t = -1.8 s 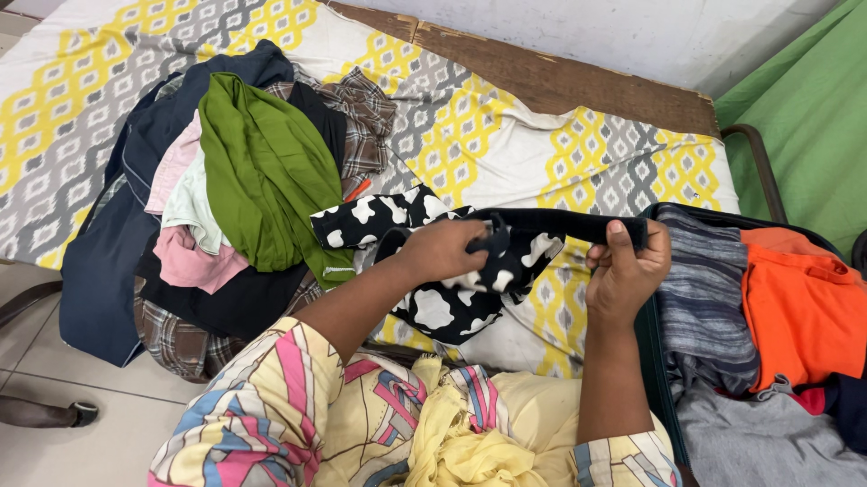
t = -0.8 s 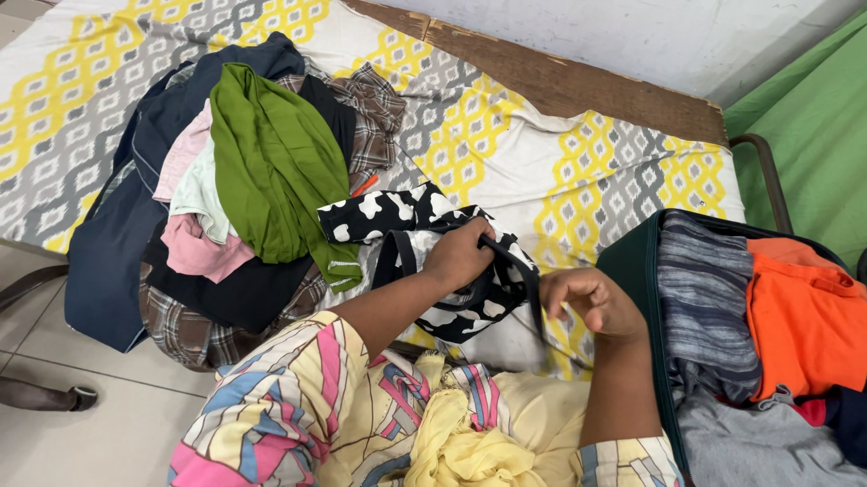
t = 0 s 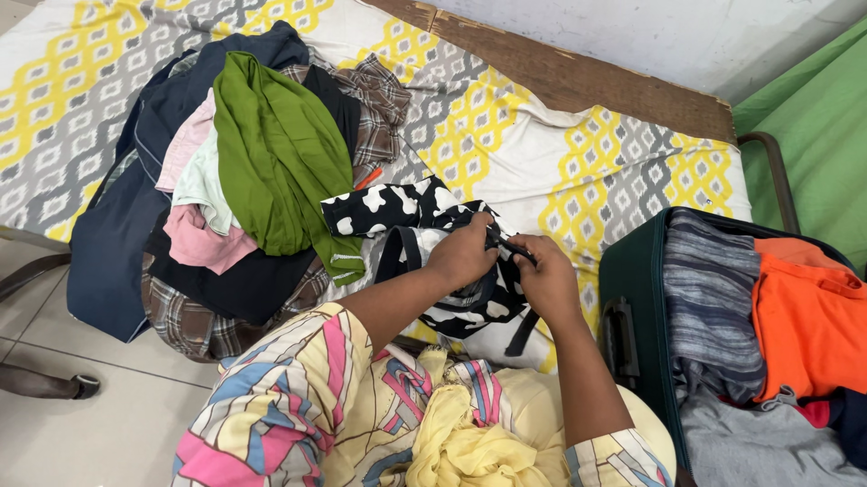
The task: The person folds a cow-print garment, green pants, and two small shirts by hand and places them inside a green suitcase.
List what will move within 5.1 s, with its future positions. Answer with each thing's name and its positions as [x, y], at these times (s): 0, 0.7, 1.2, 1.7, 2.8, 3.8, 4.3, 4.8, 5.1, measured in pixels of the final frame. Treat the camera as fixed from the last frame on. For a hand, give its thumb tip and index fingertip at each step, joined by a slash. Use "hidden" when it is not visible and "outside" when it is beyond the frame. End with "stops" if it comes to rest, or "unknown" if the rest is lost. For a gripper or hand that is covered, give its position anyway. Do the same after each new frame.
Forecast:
black and white cow-print pants: [447, 264] [448, 266] [437, 253] stops
left hand: [495, 253]/[487, 220] [498, 242]/[489, 214] [497, 246]/[465, 216] [502, 253]/[485, 232] [497, 252]/[481, 238] [502, 260]/[488, 243] [503, 258]/[494, 250] [490, 273]/[486, 228] [485, 284]/[489, 225]
right hand: [515, 257]/[514, 241] [505, 257]/[505, 239] [501, 252]/[505, 236] [504, 255]/[504, 234] [531, 247]/[523, 231] [522, 245]/[518, 230] [511, 254]/[507, 236] [498, 276]/[500, 232] [503, 286]/[501, 233]

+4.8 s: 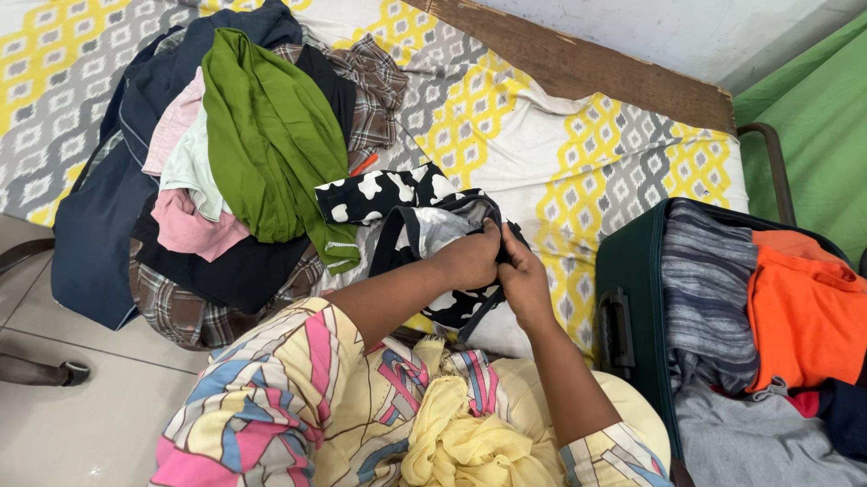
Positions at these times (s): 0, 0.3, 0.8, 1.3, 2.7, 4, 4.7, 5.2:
black and white cow-print pants: [436, 238] [439, 237] [437, 232] [435, 231] [452, 263] [448, 264] [445, 265] [446, 239]
left hand: [489, 263]/[486, 217] [485, 273]/[489, 214] [496, 263]/[494, 255] [492, 257]/[514, 226] [498, 251]/[500, 232] [492, 258]/[530, 221] [499, 257]/[528, 228] [489, 296]/[531, 274]
right hand: [498, 266]/[501, 222] [502, 276]/[502, 223] [516, 256]/[534, 224] [513, 273]/[525, 234] [530, 248]/[536, 227] [518, 255]/[532, 209] [526, 262]/[513, 215] [542, 299]/[545, 273]

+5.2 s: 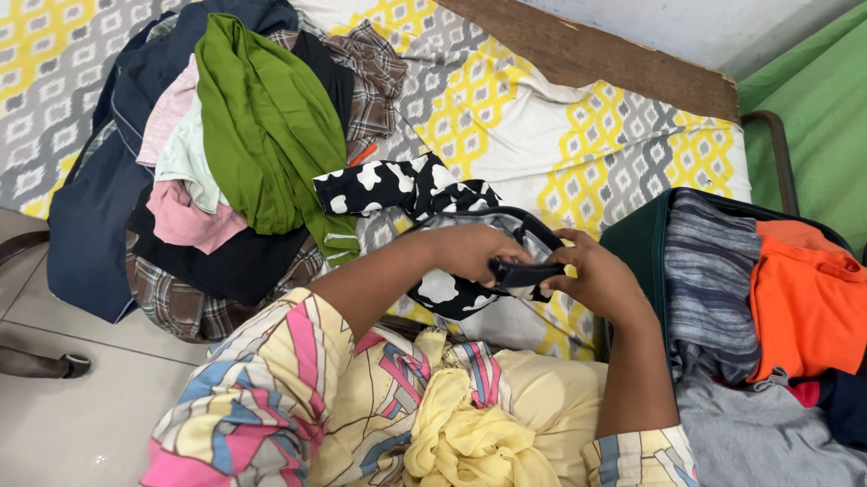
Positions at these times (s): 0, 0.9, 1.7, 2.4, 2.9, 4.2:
black and white cow-print pants: [447, 230] [488, 251] [563, 174] [563, 235] [547, 219] [497, 260]
left hand: [490, 288]/[534, 266] [406, 283]/[432, 259] [417, 38]/[424, 13] [408, 110]/[399, 79] [416, 76]/[401, 43] [540, 270]/[573, 229]
right hand: [544, 291]/[548, 265] [619, 283]/[638, 264] [773, 239]/[778, 241] [781, 283]/[837, 287] [731, 249]/[776, 235] [633, 219]/[571, 211]

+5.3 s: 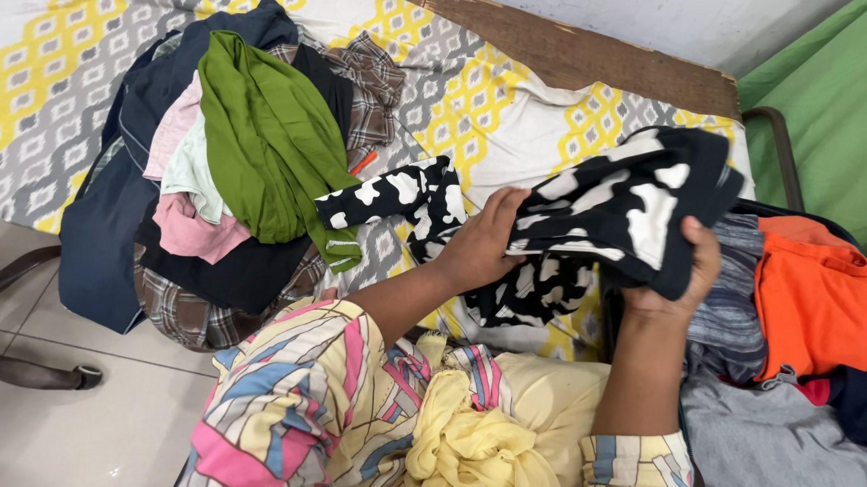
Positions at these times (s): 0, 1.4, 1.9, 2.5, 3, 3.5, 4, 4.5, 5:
black and white cow-print pants: [549, 237] [612, 213] [591, 181] [551, 273] [553, 267] [540, 262] [540, 258] [503, 240] [452, 248]
left hand: [522, 259]/[527, 187] [447, 157]/[452, 142] outside [387, 239]/[411, 215] [416, 264]/[403, 229] [372, 244]/[366, 233] [330, 187]/[349, 169] [250, 103]/[233, 91] [187, 113]/[171, 112]

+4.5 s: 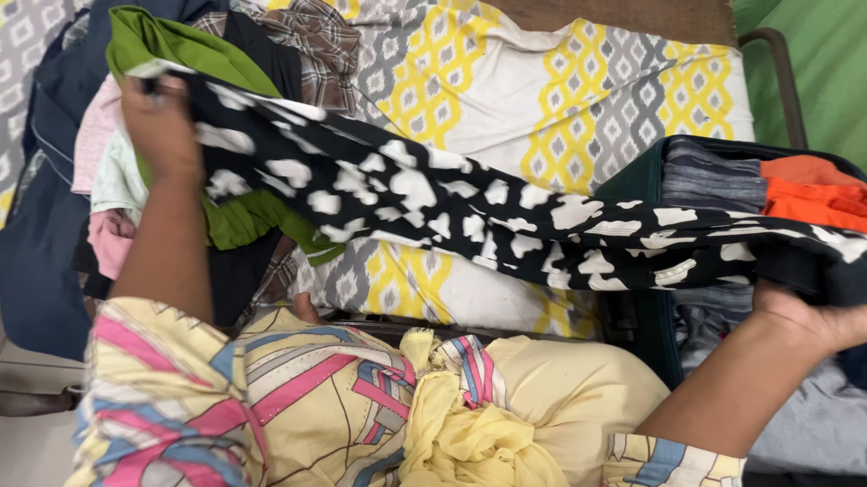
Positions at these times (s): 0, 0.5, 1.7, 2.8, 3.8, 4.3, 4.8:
black and white cow-print pants: [488, 219] [431, 231] [493, 248] [561, 243] [580, 247] [515, 188] [403, 224]
left hand: [171, 78]/[147, 66] [100, 98]/[81, 99] [319, 159]/[315, 148] [454, 201]/[432, 194] [456, 258]/[442, 249] [358, 131]/[358, 118] [279, 192]/[270, 183]
right hand: outside/[863, 228] outside [513, 230]/[515, 208] [670, 222]/[669, 208] [706, 202]/[755, 197] [652, 200]/[693, 185] [508, 250]/[528, 216]

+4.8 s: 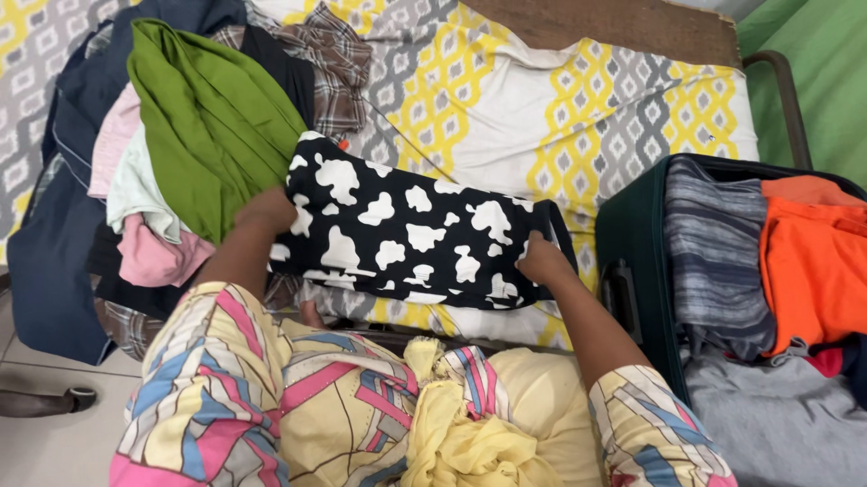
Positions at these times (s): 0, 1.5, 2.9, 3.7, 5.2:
black and white cow-print pants: [413, 233] [496, 232] [506, 234] [517, 205] outside
left hand: [292, 198]/[283, 190] [468, 265]/[474, 215] [474, 224]/[466, 199] [521, 277]/[548, 238] [459, 388]/[490, 325]
right hand: [516, 261]/[537, 228] [548, 228]/[556, 228] [532, 218]/[558, 227] [561, 204]/[544, 209] outside

